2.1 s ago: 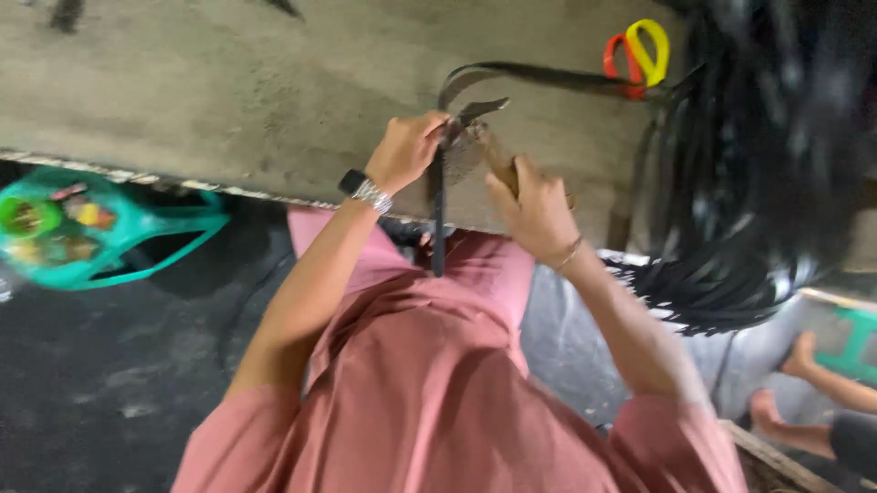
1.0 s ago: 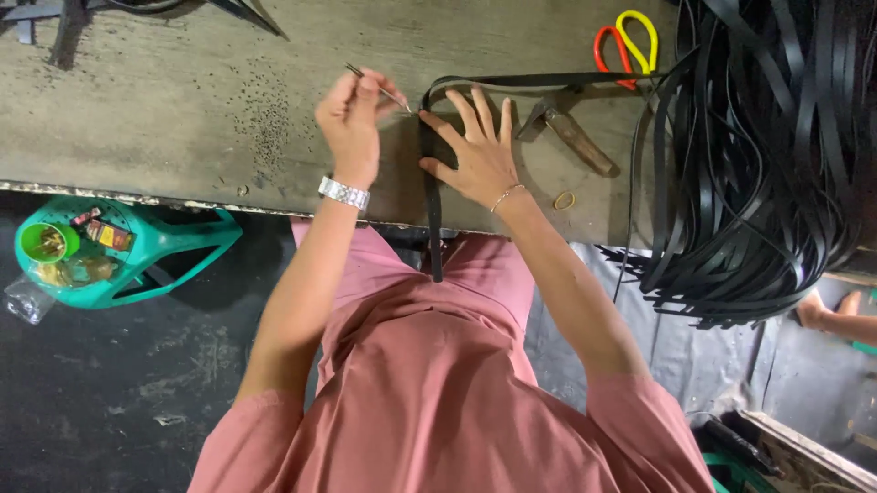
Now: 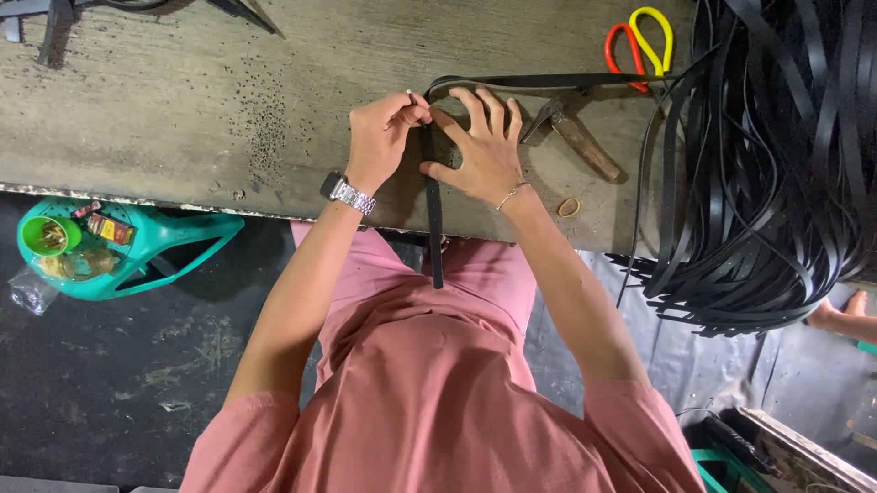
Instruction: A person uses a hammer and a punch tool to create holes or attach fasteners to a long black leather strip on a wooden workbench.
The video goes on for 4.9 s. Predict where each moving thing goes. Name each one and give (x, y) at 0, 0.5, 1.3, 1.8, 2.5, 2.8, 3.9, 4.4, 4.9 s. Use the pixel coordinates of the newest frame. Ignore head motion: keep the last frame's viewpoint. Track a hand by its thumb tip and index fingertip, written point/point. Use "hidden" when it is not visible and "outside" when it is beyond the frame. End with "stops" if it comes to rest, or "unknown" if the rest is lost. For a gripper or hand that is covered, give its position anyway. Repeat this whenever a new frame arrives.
claw hammer with wooden handle: (575, 134) (575, 134) (522, 136) (476, 121) (565, 116) (560, 131) stops
thin metal punch: (417, 104) (424, 109) (434, 121) (434, 122) (434, 117) (435, 119) (412, 99) (406, 82) (403, 96)
left hand: (409, 107)/(428, 111) (412, 114)/(429, 120) (420, 121)/(429, 133) (433, 123)/(428, 135) (436, 120)/(436, 123) (439, 121)/(435, 125) (416, 91)/(424, 108) (408, 79)/(415, 94) (409, 91)/(417, 106)
right hand: (419, 164)/(429, 112) (431, 162)/(440, 119) (503, 167)/(528, 148) (483, 153)/(509, 143) (556, 144)/(580, 129) (489, 147)/(491, 118) (417, 170)/(420, 140) (412, 174)/(426, 84) (414, 177)/(409, 82)

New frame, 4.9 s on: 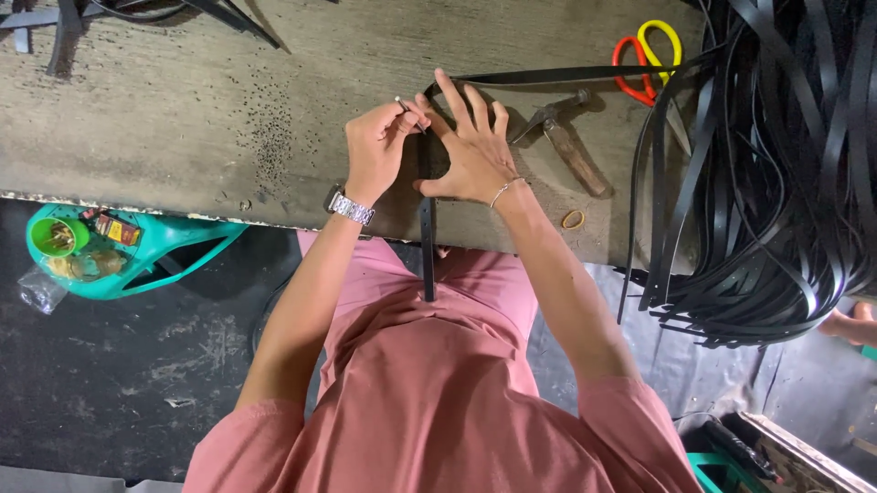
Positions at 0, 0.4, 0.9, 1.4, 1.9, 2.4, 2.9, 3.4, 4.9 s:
thin metal punch: (410, 114) (411, 111) (415, 109) (417, 111) (418, 112) (409, 117) (420, 114) (413, 110) (418, 148)
long black leather strip: (444, 82) (443, 82) (458, 80) (473, 93) (486, 83) (470, 33) (410, 22) (426, 48) (435, 112)
left hand: (415, 109)/(423, 122) (413, 111)/(422, 122) (411, 107)/(418, 127) (418, 113)/(418, 130) (420, 108)/(423, 126) (409, 111)/(414, 125) (422, 117)/(428, 126) (415, 110)/(419, 126) (422, 143)/(429, 147)
right hand: (419, 190)/(416, 97) (418, 185)/(420, 101) (567, 46)/(585, 50) (676, 77)/(661, 72) (654, 70)/(646, 77) (461, 36)/(462, 49) outside (426, 138)/(436, 135) (424, 210)/(440, 156)

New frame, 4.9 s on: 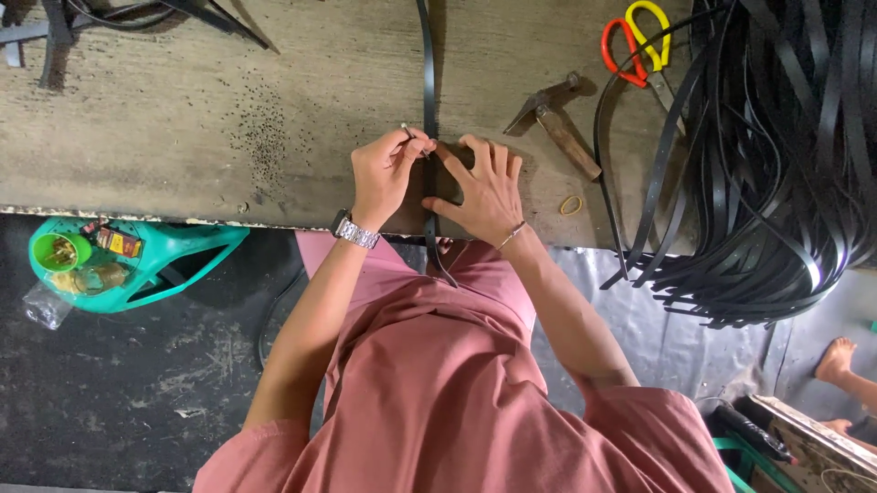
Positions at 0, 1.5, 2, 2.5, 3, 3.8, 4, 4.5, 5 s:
claw hammer with wooden handle: (559, 131) (559, 131) (559, 131) (555, 124) (488, 157) (565, 162) (486, 175) (501, 167) (464, 159)
thin metal punch: (415, 138) (421, 133) (424, 135) (432, 147) (435, 146) (436, 147) (442, 147) (433, 159) (432, 153)
left hand: (419, 133)/(426, 137) (425, 132)/(433, 142) (426, 137)/(434, 144) (436, 147)/(439, 156) (437, 149)/(435, 157) (442, 155)/(441, 157) (435, 156)/(443, 153) (448, 163)/(444, 159) (436, 156)/(441, 160)
right hand: (424, 202)/(437, 146) (423, 204)/(439, 147) (423, 204)/(440, 147) (556, 146)/(576, 131) (489, 185)/(514, 184) (508, 200)/(525, 200) (479, 212)/(491, 211) (500, 195)/(514, 216) (465, 187)/(483, 200)

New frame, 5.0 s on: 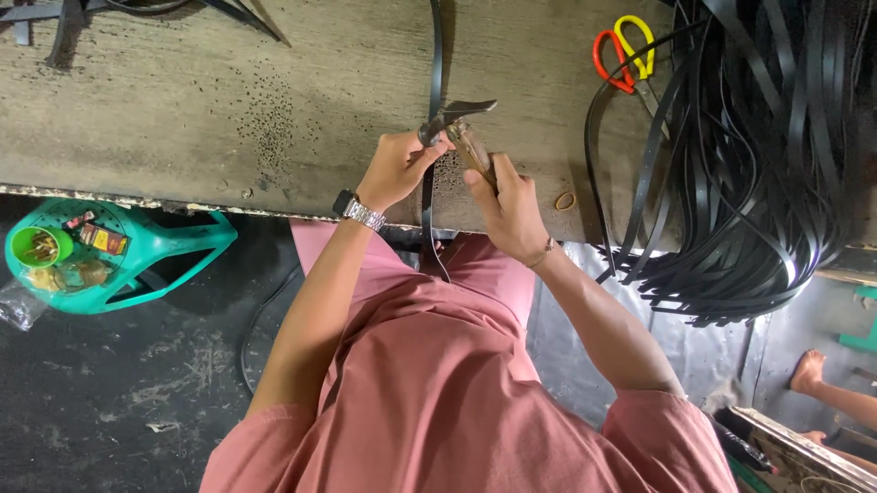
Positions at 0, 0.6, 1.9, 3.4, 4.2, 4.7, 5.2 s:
claw hammer with wooden handle: (470, 145) (517, 147) (548, 141) stops
thin metal punch: (438, 141) (438, 143) (410, 123) (437, 138) (381, 88) (406, 129) (413, 127)
left hand: (443, 144)/(446, 149) (443, 143)/(445, 152) (402, 117)/(421, 117) (442, 138)/(444, 137) (381, 77)/(389, 87) (409, 119)/(414, 124) (423, 125)/(425, 127)
right hand: (471, 173)/(486, 187) (514, 183)/(521, 187) (433, 206)/(433, 185) (420, 188)/(438, 153) (417, 195)/(434, 134) (419, 209)/(431, 141) (418, 205)/(431, 141)

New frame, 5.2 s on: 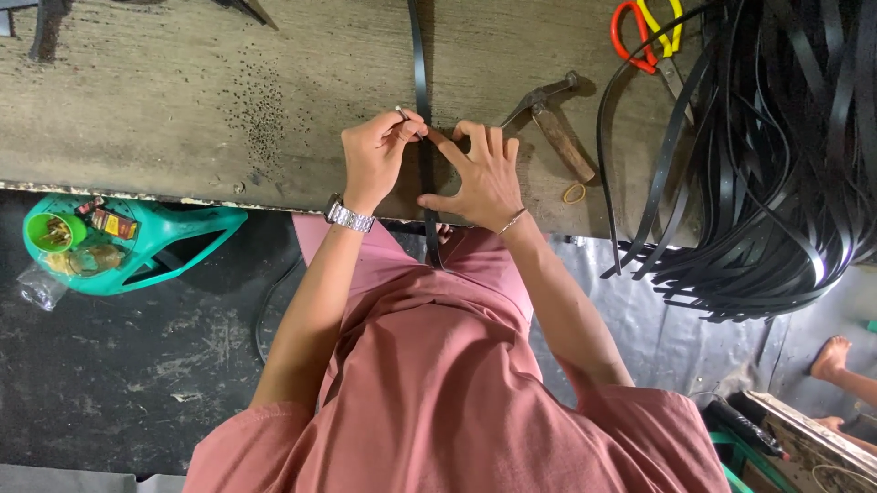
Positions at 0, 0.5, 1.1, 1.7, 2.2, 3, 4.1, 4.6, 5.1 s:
claw hammer with wooden handle: (555, 131) (555, 131) (537, 117) (472, 142) (472, 154) (550, 110) stops
thin metal punch: (408, 120) (419, 125) (434, 133) (428, 139) (431, 141) (430, 136) (409, 100) (412, 100) (427, 106)
left hand: (418, 119)/(421, 120) (427, 128)/(425, 134) (435, 135)/(433, 143) (437, 141)/(427, 156) (440, 143)/(430, 150) (432, 142)/(438, 130) (415, 95)/(426, 101) (419, 95)/(429, 102) (431, 106)/(437, 112)
right hand: (416, 202)/(430, 133) (428, 193)/(439, 137) (532, 141)/(552, 141) (468, 171)/(489, 158) (469, 181)/(494, 163) (450, 153)/(448, 119) (408, 168)/(428, 118) (408, 166)/(428, 117) (463, 139)/(476, 103)

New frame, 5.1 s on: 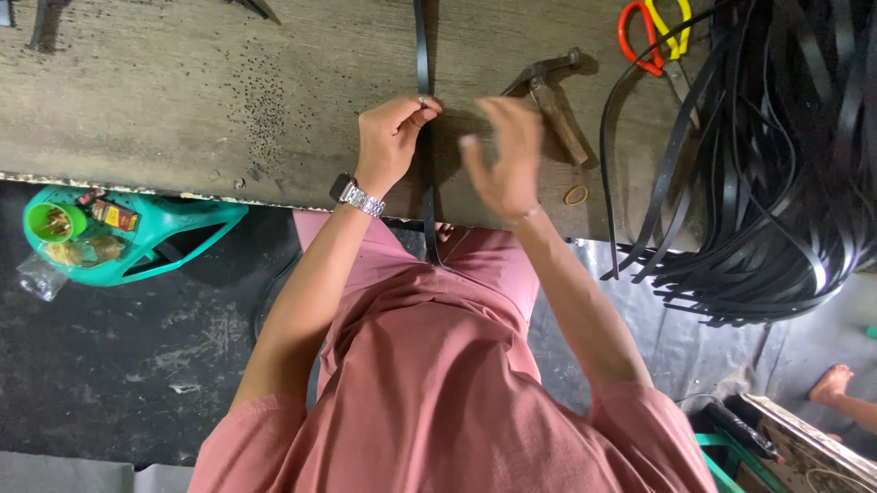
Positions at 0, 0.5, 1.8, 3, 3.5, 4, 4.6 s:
claw hammer with wooden handle: (554, 110) (548, 90) (536, 117) (553, 98) stops
thin metal punch: (429, 105) (430, 111) (434, 117) (415, 105) (321, 46) (372, 102) (372, 102)
long black leather strip: (423, 79) (419, 81) (422, 84) (420, 63) (420, 77) (426, 88) (452, 91)
left hand: (433, 105)/(439, 111) (431, 109)/(435, 119) (445, 118)/(444, 124) (410, 108)/(417, 87) (303, 14)/(323, 23) (348, 104)/(351, 87) (431, 134)/(467, 121)
right hand: (465, 139)/(478, 103) (542, 118)/(562, 127) (521, 155)/(550, 163) (422, 141)/(435, 113) (416, 140)/(426, 100) (415, 182)/(429, 177) (470, 188)/(468, 182)

